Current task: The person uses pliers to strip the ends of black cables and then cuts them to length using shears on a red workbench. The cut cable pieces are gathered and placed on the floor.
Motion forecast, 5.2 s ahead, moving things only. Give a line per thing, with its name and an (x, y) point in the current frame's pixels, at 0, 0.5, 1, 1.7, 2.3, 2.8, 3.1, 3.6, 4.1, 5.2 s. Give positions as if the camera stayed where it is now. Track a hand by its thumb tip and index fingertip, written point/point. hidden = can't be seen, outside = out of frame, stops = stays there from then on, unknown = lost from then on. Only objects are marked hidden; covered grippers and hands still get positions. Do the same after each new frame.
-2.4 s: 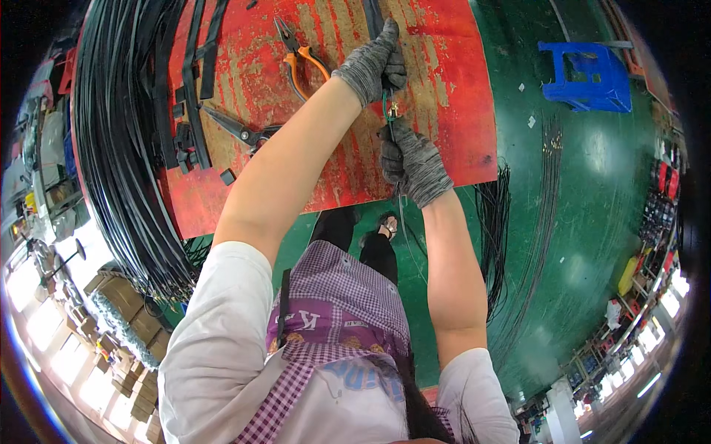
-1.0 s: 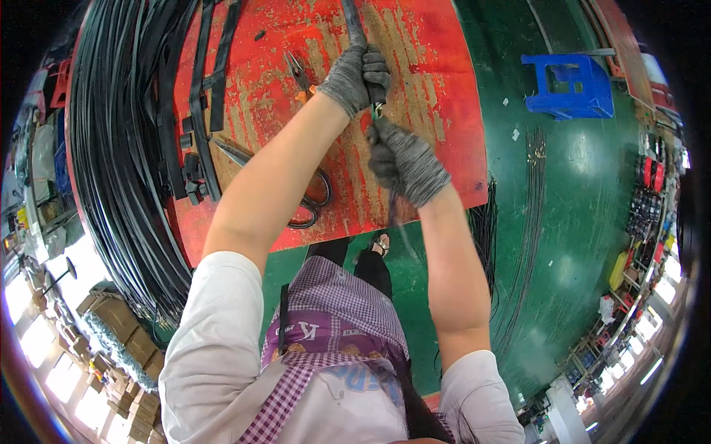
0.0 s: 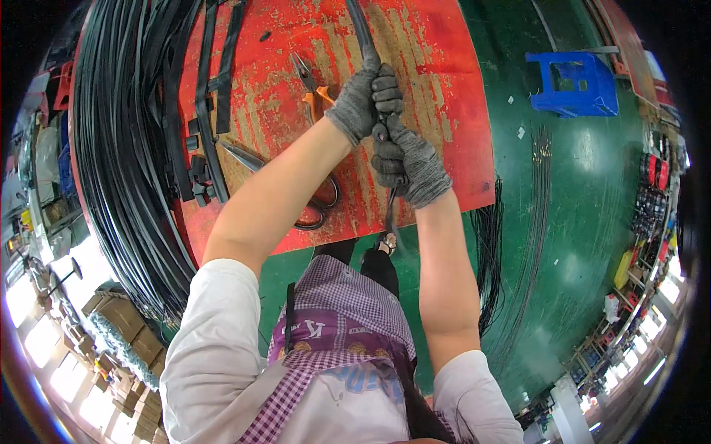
orange-handled pliers: (311, 89) (311, 89) (311, 89) (311, 89) (317, 92) (414, 183) (407, 160) (411, 151) (426, 219) (431, 206)
long black sleeved cable: (370, 58) (369, 63) (382, 82) (382, 73) (376, 55) (383, 79) (384, 76) (384, 79) (411, 144) (420, 147)
left hand: (369, 52)/(377, 75) (376, 59)/(388, 75) (392, 100)/(401, 105) (395, 111)/(398, 114) (393, 121)/(413, 118) (395, 136)/(402, 109) (399, 136)/(401, 108) (401, 136)/(400, 109) (393, 260)/(389, 247) (418, 241)/(419, 238)
right hand: (399, 117)/(383, 136) (379, 179)/(384, 172) (395, 170)/(396, 167) (396, 167)/(398, 156) (317, 127)/(348, 101) (419, 220)/(408, 208) (416, 195)/(399, 173) (407, 173)/(405, 171) (423, 235)/(420, 236) (423, 223)/(426, 223)

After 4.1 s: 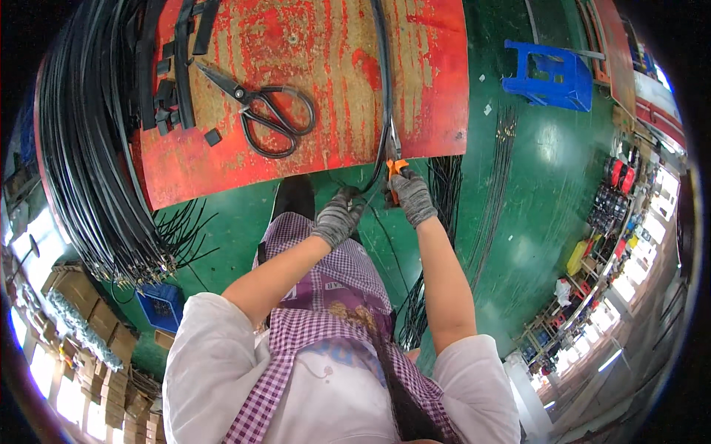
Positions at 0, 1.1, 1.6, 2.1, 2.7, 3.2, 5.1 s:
orange-handled pliers: (397, 162) (400, 152) (384, 128) (378, 133) (374, 138) (388, 132) (379, 134)
long black sleeved cable: (387, 89) (395, 92) (385, 37) (378, 8) outside (410, 1) (377, 4)
left hand: (358, 205)/(354, 192) (384, 188)/(385, 186) (388, 238)/(389, 237) (370, 229)/(372, 220) (369, 258)/(369, 249) (382, 198)/(383, 191) (367, 242)/(370, 237)
right hand: (392, 178)/(389, 180) (391, 168)/(393, 170) (376, 145)/(373, 146) (373, 147)/(370, 151) (374, 154)/(373, 160) (377, 150)/(376, 149) (372, 150)/(371, 155)

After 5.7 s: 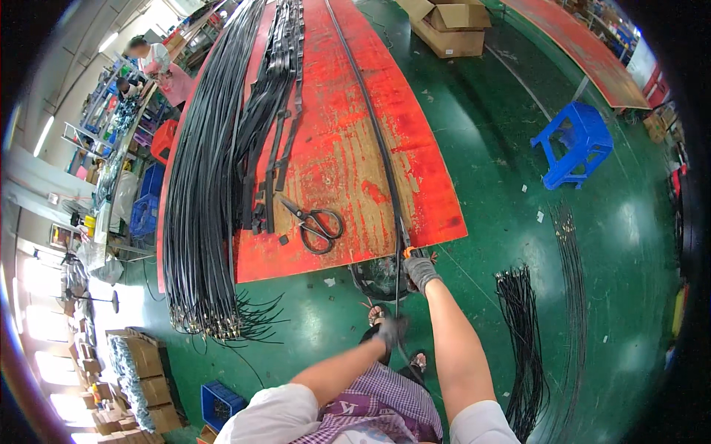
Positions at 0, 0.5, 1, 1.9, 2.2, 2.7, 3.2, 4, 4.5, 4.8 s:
long black sleeved cable: (382, 150) (387, 155) (384, 153) (395, 149) (390, 154) (384, 155) (402, 160) (396, 176) stops
left hand: (398, 329)/(398, 321) (422, 353)/(425, 351) (407, 293)/(407, 294) (410, 298)/(411, 290) (408, 338)/(404, 337) (406, 312)/(404, 310) (407, 357)/(408, 354) (396, 305)/(399, 302) (381, 304)/(384, 303) (369, 289)/(372, 287)
right hand: (402, 265)/(402, 269) (411, 265)/(412, 271) stops

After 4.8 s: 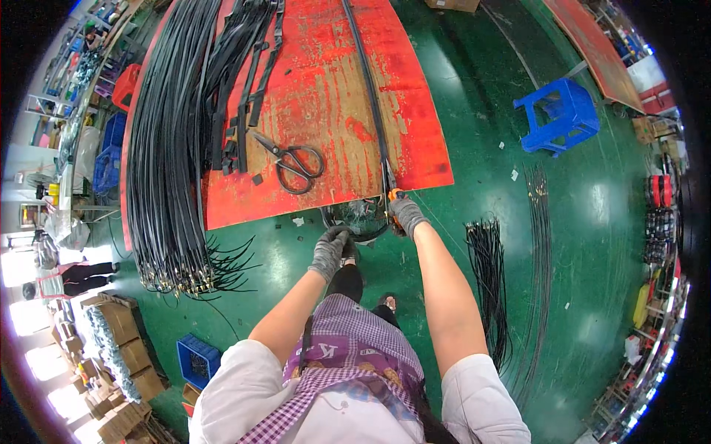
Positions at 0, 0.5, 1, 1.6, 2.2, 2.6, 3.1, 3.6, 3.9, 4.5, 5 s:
orange-handled pliers: (393, 192) (392, 146) (377, 144) (382, 133) (391, 121) (380, 131) (389, 132) (389, 136) (392, 146) (393, 127) (394, 128)
long black sleeved cable: (375, 111) (369, 77) (341, 37) (343, 3) outside (343, 35) (358, 49) (355, 51) (349, 25) (349, 6) (361, 36)
left hand: (346, 233)/(348, 231) (341, 186)/(344, 185) (367, 121)/(369, 126) (361, 128)/(366, 133) (372, 110)/(379, 115) (380, 145)/(379, 144) (376, 128)/(376, 127) (378, 131)/(374, 128) (382, 131)/(375, 131) (371, 132)/(374, 134) (366, 131)/(372, 138)
right hand: (391, 204)/(392, 211) (387, 162)/(386, 172) (373, 151)/(371, 157) (385, 149)/(384, 151) (392, 134)/(391, 140) (390, 135)/(394, 141) (387, 144)/(388, 148) (391, 151)/(392, 153) (392, 156)/(395, 163) (390, 140)/(390, 137) (389, 142)/(390, 146)

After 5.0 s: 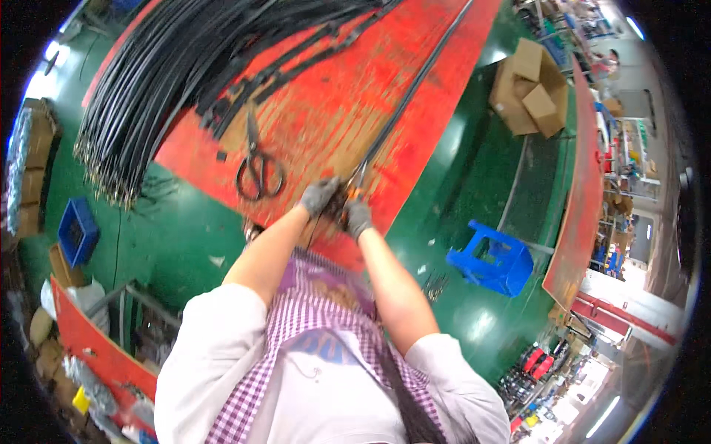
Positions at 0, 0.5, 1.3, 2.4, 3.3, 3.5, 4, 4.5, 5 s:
orange-handled pliers: (355, 192) (352, 191) (348, 196) (339, 205) (343, 208) (344, 208) (347, 207) (348, 206) (354, 196)
long black sleeved cable: (405, 100) (396, 102) (411, 72) (401, 83) (402, 90) (403, 93) (390, 110) (392, 112) (395, 107)
left hand: (333, 180)/(333, 184) (336, 176)/(338, 186) (331, 179)/(336, 181) (337, 185)/(338, 184) (341, 188)/(341, 187) (340, 187)/(342, 186) (337, 180)/(339, 190) (346, 191)/(343, 190) (345, 193)/(342, 193)
right hand: (343, 200)/(341, 203) (340, 202)/(339, 208) (337, 206)/(334, 213) (329, 217)/(327, 220) (334, 216)/(329, 223) (333, 217)/(329, 223) (340, 218)/(338, 222) (339, 217)/(338, 222) (347, 207)/(344, 207)

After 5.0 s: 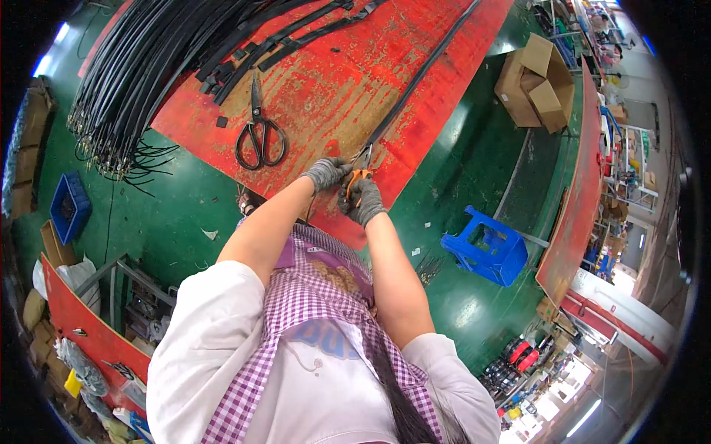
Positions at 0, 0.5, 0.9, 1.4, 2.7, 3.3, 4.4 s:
long black sleeved cable: (411, 89) (409, 90) (413, 87) (413, 85) (428, 62) (441, 44) (411, 97)
left hand: (351, 169)/(347, 170) (353, 169)/(351, 170) (353, 169)/(350, 170) (355, 172)/(350, 170) (360, 164)/(359, 162) (330, 192)/(329, 189) (320, 194)/(321, 192)
right hand: (353, 184)/(349, 183) (348, 177)/(346, 181) (352, 176)/(348, 177) (354, 173)/(352, 178) (350, 180)/(349, 178) (349, 171)/(347, 179) (359, 173)/(357, 171)

